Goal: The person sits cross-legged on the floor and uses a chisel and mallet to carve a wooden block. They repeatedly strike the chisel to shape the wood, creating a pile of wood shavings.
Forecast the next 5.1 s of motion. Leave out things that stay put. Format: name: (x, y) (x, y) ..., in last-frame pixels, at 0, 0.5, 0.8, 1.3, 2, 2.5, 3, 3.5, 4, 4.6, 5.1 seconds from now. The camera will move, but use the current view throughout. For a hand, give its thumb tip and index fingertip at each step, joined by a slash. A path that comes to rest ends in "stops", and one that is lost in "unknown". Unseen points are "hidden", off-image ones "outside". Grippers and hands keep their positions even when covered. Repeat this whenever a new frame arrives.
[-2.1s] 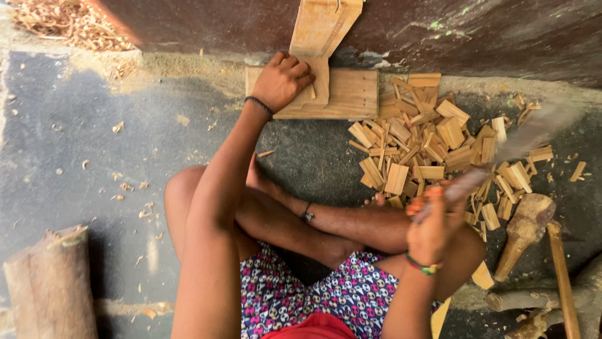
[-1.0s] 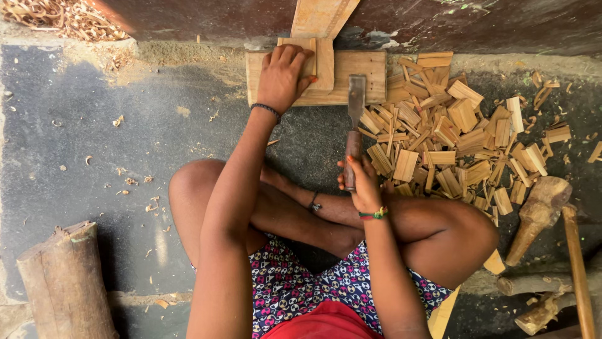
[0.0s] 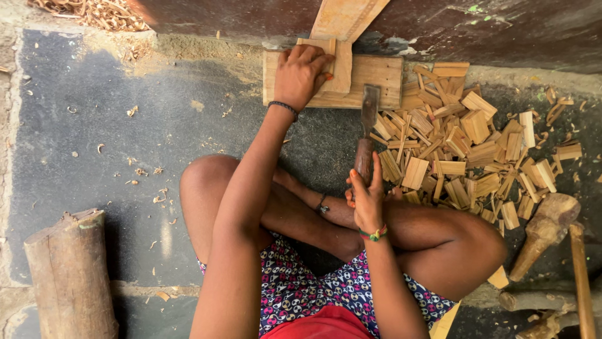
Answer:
wood-handled chisel: (365, 141) (358, 146) (349, 151) (345, 149) (334, 128) (336, 102) (354, 110) (375, 143) (364, 141) (348, 142) (346, 139)
thin wooden strip: (333, 57) (331, 48) (330, 41) (330, 41) (330, 41) (330, 41) (330, 41) (331, 58) (333, 53) (335, 38) (335, 38)
left hand: (330, 77)/(330, 58) (367, 103)/(358, 60) (386, 139)/(369, 135) (381, 133)/(362, 132) (375, 115)/(352, 117) (378, 88)/(357, 88) (376, 82)/(360, 82) (331, 81)/(327, 51) (345, 76)/(334, 45) (385, 124)/(372, 120) (382, 121)/(373, 117)
right hand: (352, 172)/(374, 153) (354, 181)/(369, 159) (349, 178)/(359, 157) (347, 177)/(356, 156) (333, 155)/(345, 137) (332, 126)/(344, 110) (360, 140)/(364, 121) (379, 170)/(382, 154) (368, 170)/(375, 152) (355, 170)/(358, 151) (353, 168)/(357, 149)

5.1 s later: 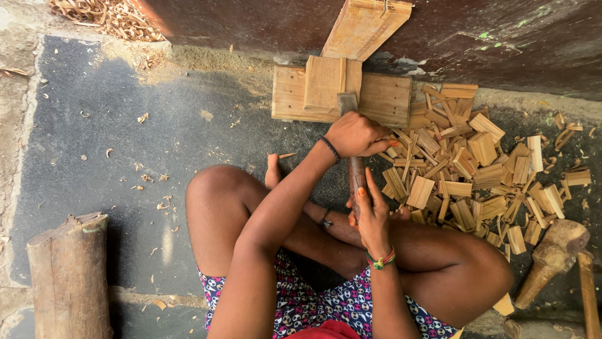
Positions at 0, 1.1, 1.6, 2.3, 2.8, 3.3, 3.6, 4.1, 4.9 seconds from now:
wood-handled chisel: (356, 159) (352, 154) (352, 145) (345, 123) (380, 152) (372, 162) (376, 162) (372, 162) (357, 164)
left hand: (392, 144)/(383, 138) (392, 138)/(376, 134) (393, 129)/(370, 125) (389, 103)/(368, 96) (344, 103)/(342, 84) (341, 98)/(336, 83) (339, 99)/(331, 81) (351, 100)/(343, 63) (395, 151)/(381, 144)
right hand: (361, 189)/(366, 169) (353, 183)/(362, 163) (352, 174)/(362, 156) (341, 147)/(351, 131) (381, 178)/(384, 160) (374, 189)/(380, 172) (377, 191)/(385, 173) (373, 192)/(381, 173) (362, 191)/(368, 170)

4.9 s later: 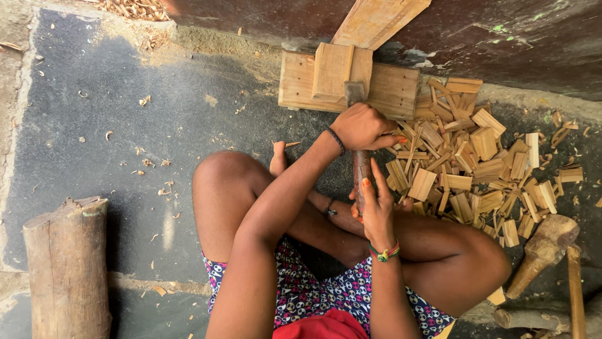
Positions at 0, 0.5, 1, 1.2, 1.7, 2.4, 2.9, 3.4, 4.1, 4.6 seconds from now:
wood-handled chisel: (360, 153) (360, 151) (350, 138) (350, 124) (353, 114) (365, 148) (363, 147) (364, 146) (364, 143) (355, 136)
left hand: (400, 140)/(385, 133) (400, 138)/(377, 133) (394, 128)/(374, 123) (395, 114)/(366, 108) (400, 94)/(383, 90) (403, 129)/(392, 127) (399, 125)/(388, 124) (402, 126)/(389, 124) (402, 120)/(381, 124) (393, 115)/(378, 114)
right hand: (366, 179)/(371, 159) (364, 178)/(369, 158) (351, 165)/(357, 148) (351, 148)/(358, 132) (359, 137)/(361, 120) (371, 177)/(376, 157) (368, 174)/(372, 155) (369, 175)/(374, 156) (369, 173)/(374, 154) (353, 164)/(363, 145)

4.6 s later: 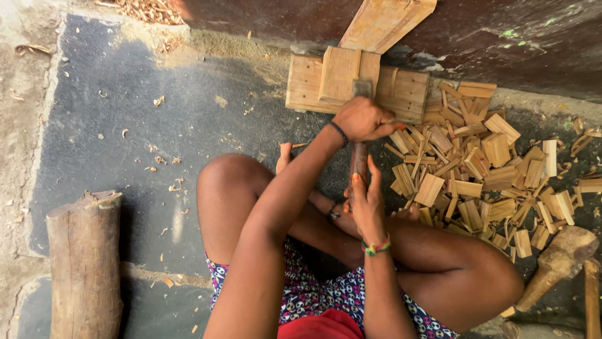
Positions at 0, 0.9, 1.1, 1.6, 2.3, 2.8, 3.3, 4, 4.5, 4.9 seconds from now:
wood-handled chisel: (359, 146) (356, 118) (358, 126) (382, 158) (380, 156) (371, 158) (360, 154) (352, 137) (353, 115) (358, 122)
left hand: (398, 126)/(384, 125) (403, 101)/(384, 94) (390, 101)/(373, 99) (356, 98)/(352, 71) (348, 90)/(344, 78) (399, 130)/(395, 103) (402, 138)/(382, 135) (398, 125)/(375, 121) (403, 97)/(384, 95) (398, 101)/(383, 96)
right hand: (356, 174)/(367, 156) (351, 142)/(363, 126) (364, 148)/(364, 131) (384, 184)/(387, 170) (381, 185)/(389, 167) (373, 186)/(380, 166) (366, 183)/(370, 163) (350, 165)/(359, 148) (346, 138)/(358, 126) (359, 146)/(365, 131)

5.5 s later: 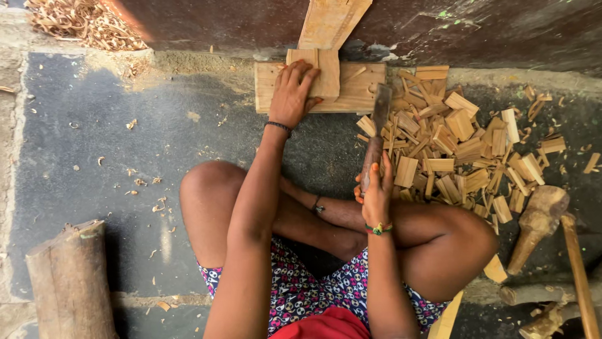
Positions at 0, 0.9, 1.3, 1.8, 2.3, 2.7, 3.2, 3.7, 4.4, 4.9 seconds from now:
wood-handled chisel: (376, 138) (363, 134) (363, 133) (357, 132) (354, 134) (354, 134) (344, 139) (343, 139) (342, 136) (337, 130)
left hand: (320, 102)/(315, 67) (325, 92)/(316, 65) (318, 85)/(311, 68) (325, 82)/(313, 59) (322, 79)/(321, 66) (329, 85)/(314, 43) (375, 119)/(365, 119) (371, 121)/(365, 119) (372, 115)/(362, 117) (368, 110)/(353, 114)
right hand: (376, 164)/(381, 151) (365, 159)/(370, 145) (365, 159)/(371, 144) (359, 160)/(365, 145) (357, 162)/(364, 147) (357, 162)/(365, 146) (353, 166)/(355, 149) (353, 165)/(356, 148) (354, 162)/(356, 146) (342, 156)/(347, 140)

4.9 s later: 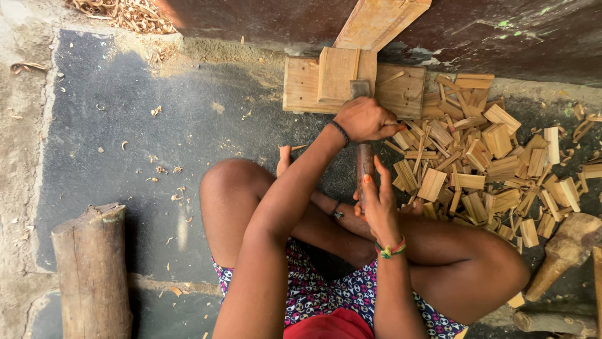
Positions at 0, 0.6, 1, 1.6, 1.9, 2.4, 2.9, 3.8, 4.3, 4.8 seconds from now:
wood-handled chisel: (364, 146) (362, 129) (360, 111) (381, 123) (390, 147) (391, 159) (395, 159) (369, 159) (364, 154) (359, 145)
left hand: (400, 129)/(382, 130) (402, 118)/(372, 114) (402, 98)/(386, 91) (353, 89)/(347, 78) (346, 97)/(343, 76) (346, 93)/(345, 72) (348, 94)/(341, 80) (406, 147)/(390, 140) (401, 139)/(385, 137) (397, 131)/(381, 129)
right hand: (366, 176)/(373, 157) (364, 157)/(370, 140) (357, 134)/(364, 120) (391, 153)/(386, 136) (395, 173)/(397, 157) (395, 188)/(399, 171) (398, 189)/(402, 171) (377, 185)/(380, 166) (371, 182)/(374, 164) (363, 173)/(369, 155)

